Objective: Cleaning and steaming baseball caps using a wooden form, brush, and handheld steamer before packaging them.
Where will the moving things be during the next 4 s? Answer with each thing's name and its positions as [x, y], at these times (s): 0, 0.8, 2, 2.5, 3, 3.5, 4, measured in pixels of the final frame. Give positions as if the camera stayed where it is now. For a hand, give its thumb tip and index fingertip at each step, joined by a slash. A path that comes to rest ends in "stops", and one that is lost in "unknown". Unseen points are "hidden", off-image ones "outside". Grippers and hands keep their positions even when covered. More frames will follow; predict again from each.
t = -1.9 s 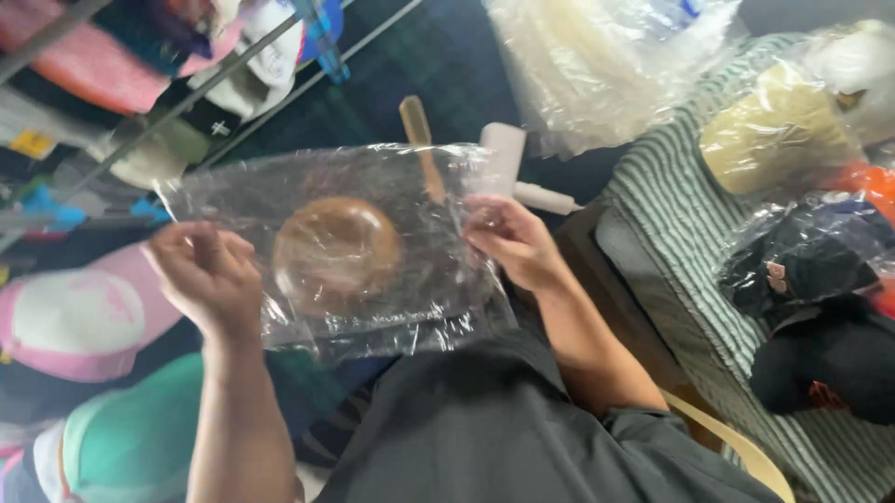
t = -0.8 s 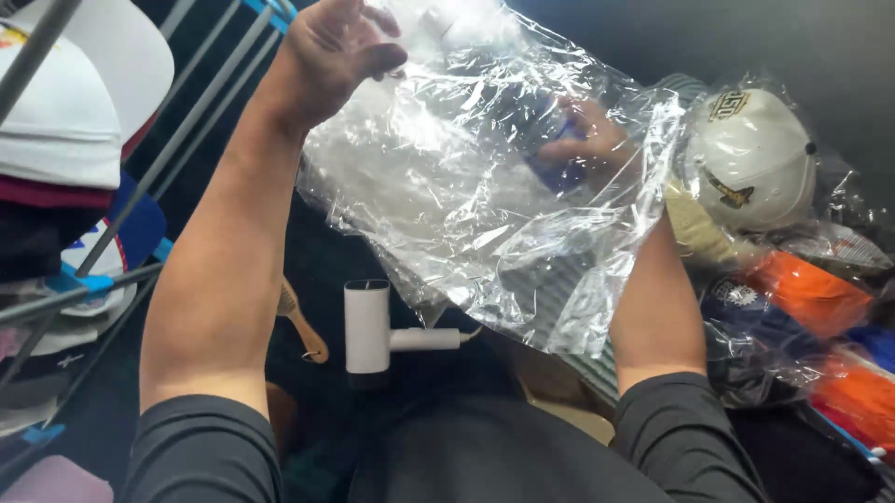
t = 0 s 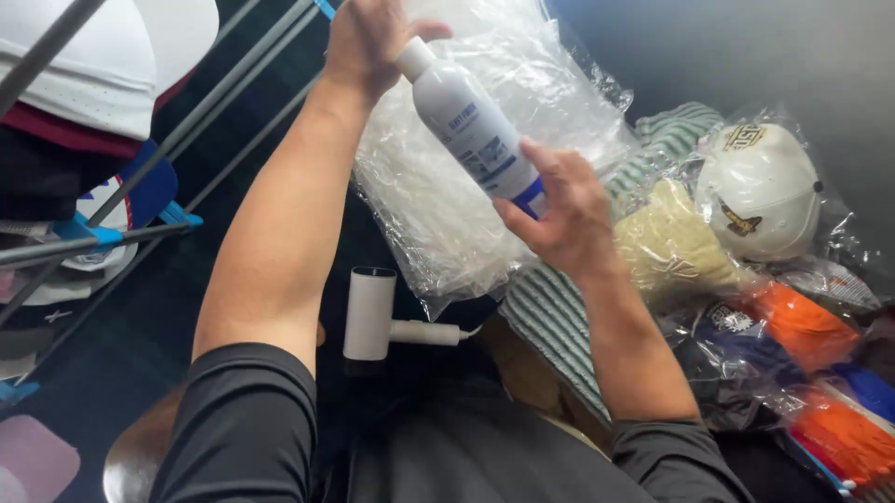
clear plastic bag: [482, 154] [464, 135] hidden hidden hidden hidden hidden
white and blue spray can: [478, 133] [471, 124] hidden hidden [420, 176] stops
left hand: [449, 29]/outside [449, 109]/[413, 49] unknown
right hand: [501, 203]/[528, 145] [472, 165]/[509, 113] unknown

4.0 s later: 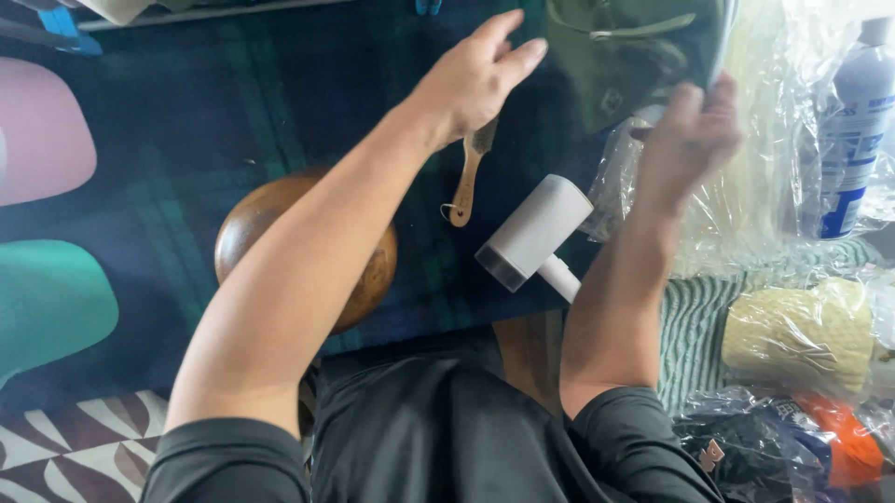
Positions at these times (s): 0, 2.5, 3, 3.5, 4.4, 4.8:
maroon cap: hidden hidden hidden hidden [668, 63] [567, 48]
white cap: hidden hidden hidden hidden [545, 49] [661, 47]
right hand: [688, 96]/[687, 70] outside outside unknown

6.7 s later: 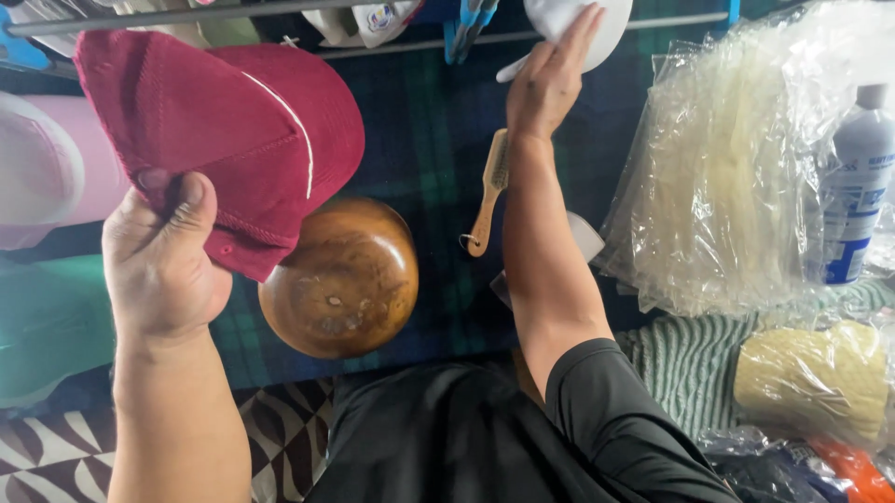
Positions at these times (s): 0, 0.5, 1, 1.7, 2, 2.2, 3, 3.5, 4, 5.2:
maroon cap: [224, 140] [264, 142] [261, 150] [552, 113] outside outside outside outside outside hidden
white cap: [571, 28] hidden hidden hidden outside stops
beige patterned cap: [811, 380] [811, 380] [811, 380] [811, 380] [811, 380] [811, 380] [811, 380] [811, 380] [811, 380] [750, 445]
clear plastic bag: [811, 376] [811, 376] [811, 376] [811, 376] [811, 376] [811, 376] [811, 376] [811, 376] [811, 376] [744, 434]
left hand: [199, 185]/[177, 183] [243, 202]/[238, 196] [243, 209]/[246, 188] [490, 144]/[498, 176] outside outside [582, 70]/[578, 60] [480, 363]/[491, 348] [700, 494]/[712, 485] [759, 473]/[777, 481]

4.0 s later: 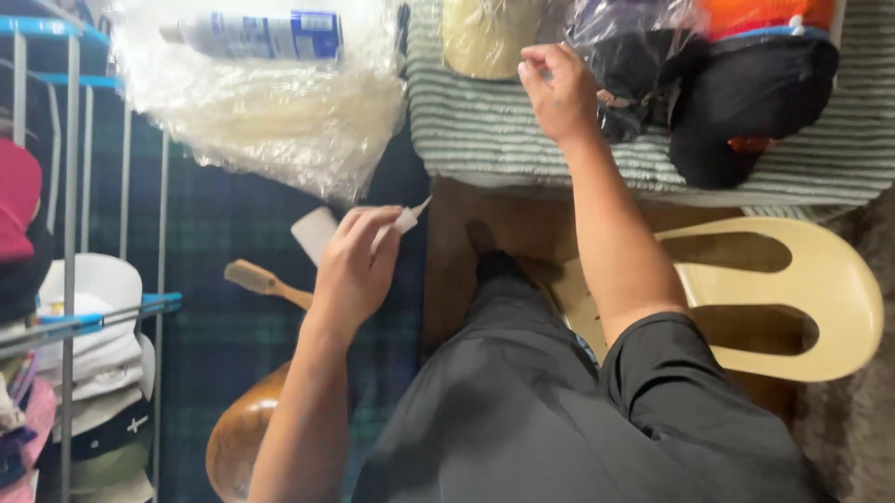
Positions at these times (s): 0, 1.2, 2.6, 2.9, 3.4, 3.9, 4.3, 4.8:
beige patterned cap: [489, 35] [484, 109] [280, 496] [284, 472] [297, 479] outside [277, 434] [294, 445]
clear plastic bag: [492, 35] [477, 114] [272, 489] [268, 464] [277, 464] outside [297, 444] [305, 449]
left hand: [395, 226]/[400, 210] [485, 114]/[492, 99] outside outside outside outside outside outside
right hand: [523, 65]/[521, 52] [516, 62]/[524, 50] outside [256, 463]/[230, 454] [274, 445]/[264, 442] outside [331, 495]/[326, 501] [314, 411]/[281, 423]

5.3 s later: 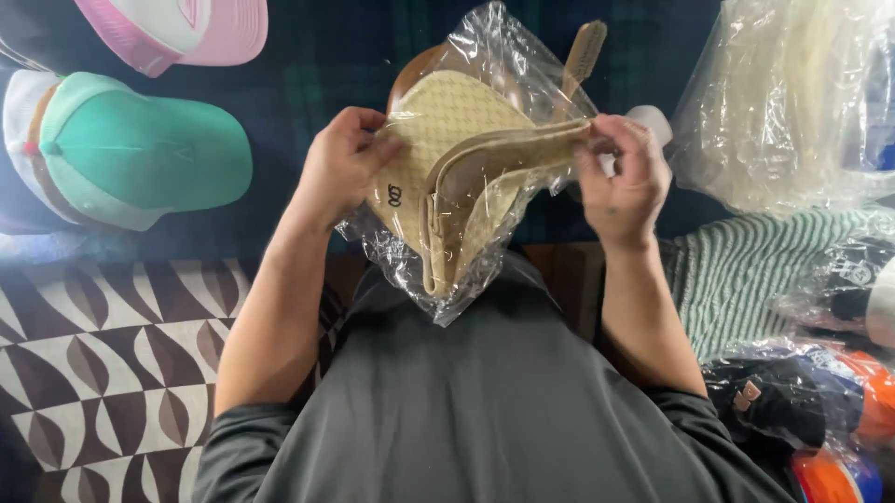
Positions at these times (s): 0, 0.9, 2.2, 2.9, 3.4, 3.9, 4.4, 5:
beige patterned cap: [461, 170] [438, 167] [414, 165] [399, 156] [372, 137] [404, 146] [360, 217] [316, 215]
clear plastic bag: [468, 165] [452, 153] [428, 144] [408, 147] [384, 136] [421, 149] [424, 187] [449, 204]
left hand: [404, 142]/[382, 126] [366, 161]/[368, 153] [338, 165]/[338, 150] [313, 169]/[315, 159] [299, 167]/[301, 157] [336, 172]/[344, 157] [322, 255]/[336, 186] [289, 247]/[274, 209]
right hand: [574, 141]/[593, 124] [543, 127]/[573, 91] [539, 121]/[535, 119] [495, 171]/[512, 141] [499, 200]/[508, 158] [556, 159]/[548, 114] [522, 200]/[522, 152] [661, 120]/[631, 151]

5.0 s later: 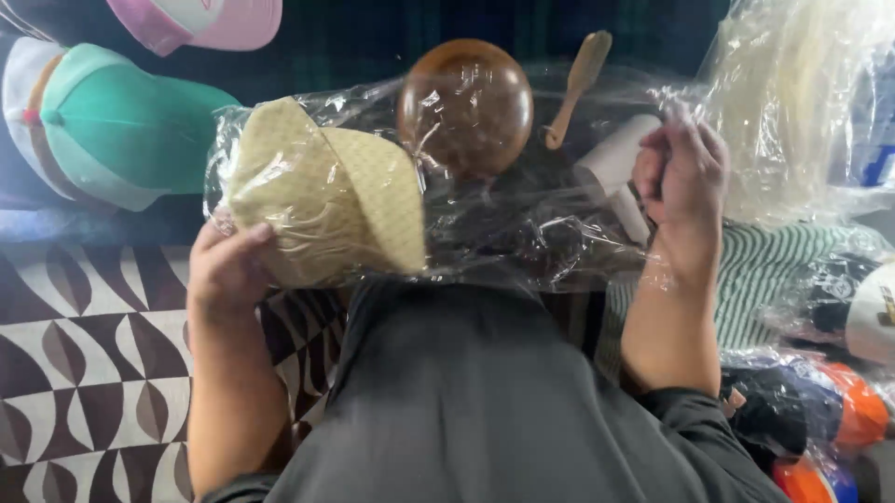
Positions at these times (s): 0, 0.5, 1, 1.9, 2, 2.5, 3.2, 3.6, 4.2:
beige patterned cap: [319, 196] [340, 171] [348, 175] [622, 189] [614, 192] [553, 196] stops
clear plastic bag: [454, 189] [445, 146] [452, 171] [310, 146] [289, 141] [391, 147] [477, 109] [465, 71] outside
left hand: [291, 225]/[277, 187] [305, 211]/[289, 164] [316, 215]/[303, 174] [125, 190]/[117, 179] [90, 214]/[103, 206] [255, 131]/[255, 96] [386, 114]/[357, 105] [342, 163]/[302, 59] outside
right hand: [665, 115]/[634, 146] [593, 175]/[635, 139] [664, 201]/[626, 194] [656, 219]/[657, 211] [641, 225]/[644, 212] [626, 187]/[640, 175] [562, 99]/[571, 57] [601, 124]/[620, 32] outside

